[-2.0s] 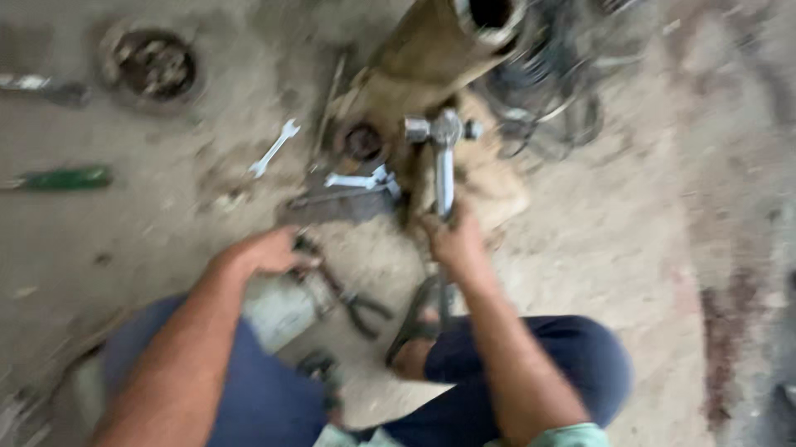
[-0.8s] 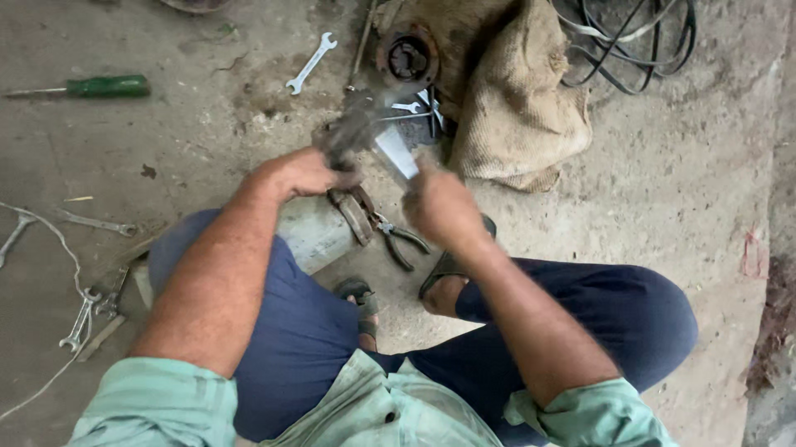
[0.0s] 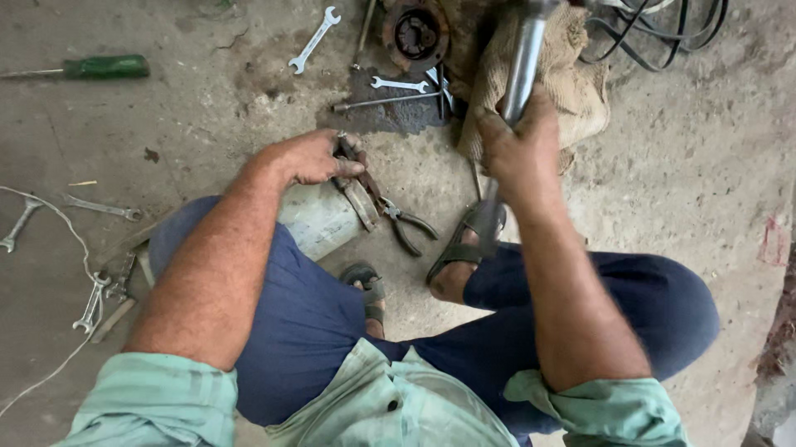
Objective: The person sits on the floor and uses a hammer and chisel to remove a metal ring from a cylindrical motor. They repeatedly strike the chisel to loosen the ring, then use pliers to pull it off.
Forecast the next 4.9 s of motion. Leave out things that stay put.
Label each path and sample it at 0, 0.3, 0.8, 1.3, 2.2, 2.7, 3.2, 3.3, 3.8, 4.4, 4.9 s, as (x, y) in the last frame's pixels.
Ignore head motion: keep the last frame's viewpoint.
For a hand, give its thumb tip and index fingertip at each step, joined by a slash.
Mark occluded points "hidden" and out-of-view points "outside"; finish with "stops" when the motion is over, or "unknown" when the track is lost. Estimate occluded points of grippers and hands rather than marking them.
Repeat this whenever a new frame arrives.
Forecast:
steel ball-peen hammer: (522, 68) (427, 130) (447, 127) (447, 125) (405, 154) (543, 85) (473, 106) (426, 139) (502, 101) (461, 94) (498, 68)
dark metal chisel: (346, 149) (347, 157) (344, 159) (342, 159) (348, 159) (351, 159) (344, 169) (346, 168) (333, 150) (348, 156) (351, 158)
left hand: (359, 175)/(352, 157) (364, 181)/(363, 164) (357, 179)/(351, 160) (362, 181)/(361, 172) (361, 190)/(363, 174) (366, 173)/(356, 166) (364, 174)/(339, 152) (362, 179)/(343, 156) (356, 158)/(349, 151) (367, 164)/(353, 150) (367, 163)/(351, 147)
right hand: (482, 120)/(505, 105) (436, 182)/(444, 154) (445, 175)/(459, 149) (447, 181)/(462, 155) (424, 197)/(425, 155) (502, 117)/(523, 116) (446, 139)/(459, 122) (423, 169)/(432, 146) (464, 126)/(469, 108) (441, 130)/(450, 116) (460, 102)/(466, 85)

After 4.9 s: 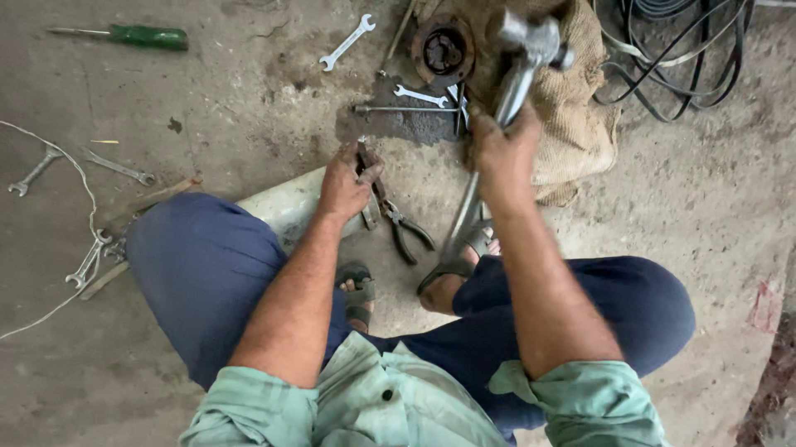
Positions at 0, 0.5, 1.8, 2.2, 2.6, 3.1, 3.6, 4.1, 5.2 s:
steel ball-peen hammer: (514, 94) (515, 95) (554, 77) (471, 114) (436, 125) (494, 87) (513, 79) (423, 125) (458, 176)
dark metal chisel: (364, 159) (363, 155) (356, 152) (355, 157) (354, 154) (355, 155) (353, 152) (351, 153) (320, 118)
left hand: (379, 166)/(367, 149) (377, 163)/(363, 145) (370, 163)/(360, 141) (361, 166)/(361, 142) (370, 164)/(364, 154) (369, 161)/(363, 142) (369, 162)/(354, 134) (365, 162)/(362, 151) (347, 125)/(337, 122)
right hand: (474, 120)/(483, 106) (474, 117)/(483, 108) (505, 90)/(519, 79) (446, 142)/(461, 129) (428, 156)/(446, 127) (461, 117)/(478, 97) (463, 99)/(484, 93) (421, 134)/(437, 111) (352, 159)/(366, 164)

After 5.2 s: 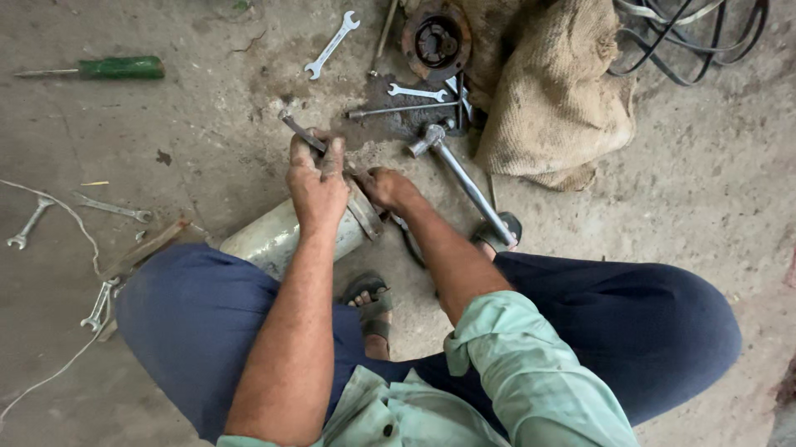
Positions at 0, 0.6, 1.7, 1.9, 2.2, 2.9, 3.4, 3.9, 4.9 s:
steel ball-peen hammer: (461, 178) (461, 178) (430, 144) (423, 107) (412, 124) (435, 140) (440, 147) (420, 185) (463, 165)
dark metal chisel: (308, 138) (333, 149) (345, 166) (344, 164) (351, 163) (347, 174) (348, 175) (353, 183) (354, 188)
left hand: (338, 142)/(327, 139) (355, 156)/(343, 149) (362, 169)/(348, 154) (363, 167)/(327, 144) (372, 159)/(340, 134) (372, 164)/(335, 152) (376, 165)/(363, 170) (374, 168)/(365, 166) (377, 168)/(368, 184)
right hand: (349, 171)/(364, 171) (387, 156)/(381, 159) (424, 174)/(442, 163) (430, 135)/(443, 121) (433, 159)/(454, 134) (436, 186)/(445, 159) (439, 178)/(449, 160) (426, 217)/(436, 188) (457, 216)/(462, 190)

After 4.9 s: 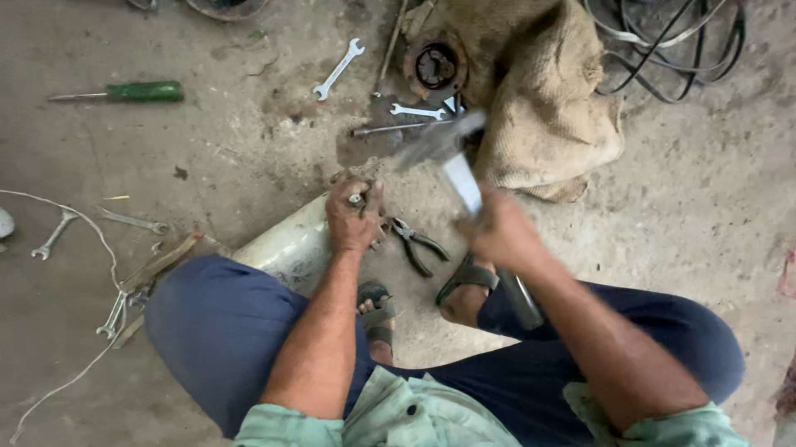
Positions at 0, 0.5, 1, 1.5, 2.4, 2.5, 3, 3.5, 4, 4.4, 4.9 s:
steel ball-peen hammer: (461, 183) (463, 175) (460, 184) (484, 191) (484, 191) (484, 191) (485, 192) (477, 198) (455, 179) (395, 187) (410, 182)
dark metal chisel: (359, 202) (349, 201) (348, 188) (348, 192) (344, 191) (346, 192) (340, 186) (343, 187) (343, 187) (340, 189) (348, 189)
left hand: (381, 184)/(373, 199) (372, 179)/(359, 195) (371, 170)/(366, 187) (371, 165)/(357, 186) (368, 165)/(357, 188) (370, 166)/(361, 187) (358, 162)/(364, 187) (364, 164)/(365, 188) (364, 163)/(352, 193) (360, 169)/(348, 175) (370, 168)/(364, 173)
right hand: (457, 229)/(461, 204) (453, 216)/(467, 190) (456, 209)/(471, 201) (371, 183)/(381, 197) (368, 200)/(365, 186) (379, 198)/(373, 180) (473, 188)/(477, 169) (474, 187)/(476, 174) (443, 191)/(463, 179) (415, 182)/(419, 162) (427, 197)/(431, 182)

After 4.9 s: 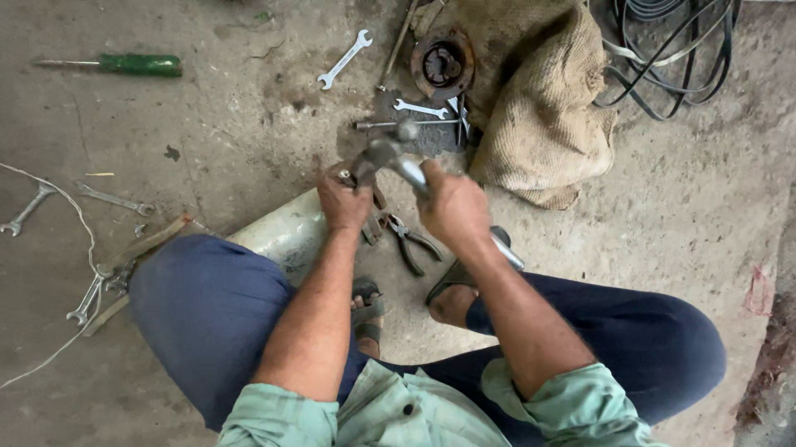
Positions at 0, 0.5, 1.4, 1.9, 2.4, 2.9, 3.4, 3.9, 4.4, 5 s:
steel ball-peen hammer: (413, 175) (449, 137) (469, 167) (466, 181) (466, 181) (462, 176) (441, 202) (430, 175) (454, 155) (436, 164)
dark metal chisel: (347, 180) (346, 178) (344, 171) (329, 167) (330, 165) (340, 173) (330, 165) (341, 169) (348, 169) (349, 167)
left hand: (370, 161)/(363, 166) (368, 158)/(364, 176) (358, 146)/(360, 174) (343, 140)/(356, 166) (346, 141)/(356, 169) (364, 151)/(348, 175) (355, 143)/(347, 169) (361, 144)/(350, 172) (368, 150)/(356, 173) (368, 144)/(354, 174)
right hand: (426, 192)/(431, 178) (430, 164)/(438, 141) (457, 159)/(466, 144) (363, 171)/(364, 196) (405, 161)/(406, 151) (455, 190)/(469, 167) (439, 204)/(445, 193) (421, 196)/(433, 187) (426, 189)/(439, 183) (419, 192)/(436, 168)

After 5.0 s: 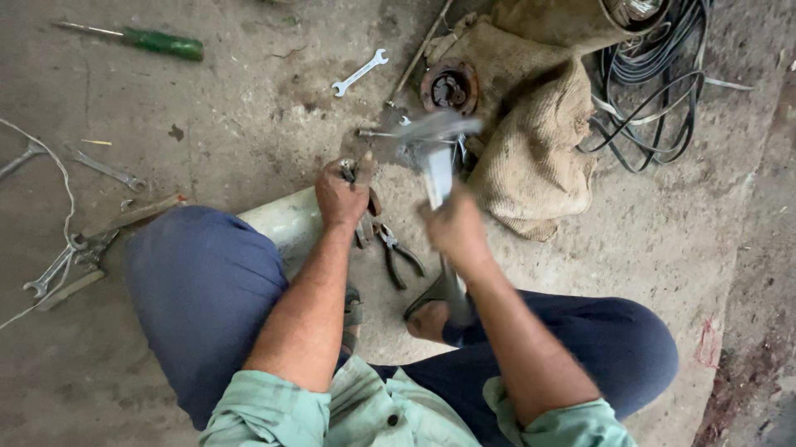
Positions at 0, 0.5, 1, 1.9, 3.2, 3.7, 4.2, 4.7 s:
steel ball-peen hammer: (438, 178) (404, 187) (408, 179) (423, 193) (442, 192) (430, 200) (429, 176) (398, 184)
dark metal chisel: (350, 174) hidden hidden (293, 147) (328, 159) (344, 170) (345, 170) (334, 174)
left hand: (372, 155)/(354, 181) (366, 155)/(357, 164) (367, 155)/(355, 168) (303, 115)/(331, 140) (343, 137)/(342, 164) (363, 145)/(354, 172) (370, 147)/(353, 178) (366, 155)/(357, 161)
right hand: (415, 205)/(433, 184) (406, 211)/(419, 196) (406, 208)/(420, 188) (418, 207)/(430, 197) (438, 202)/(452, 185) (428, 210)/(436, 201) (416, 199)/(429, 193) (417, 205)/(422, 187)

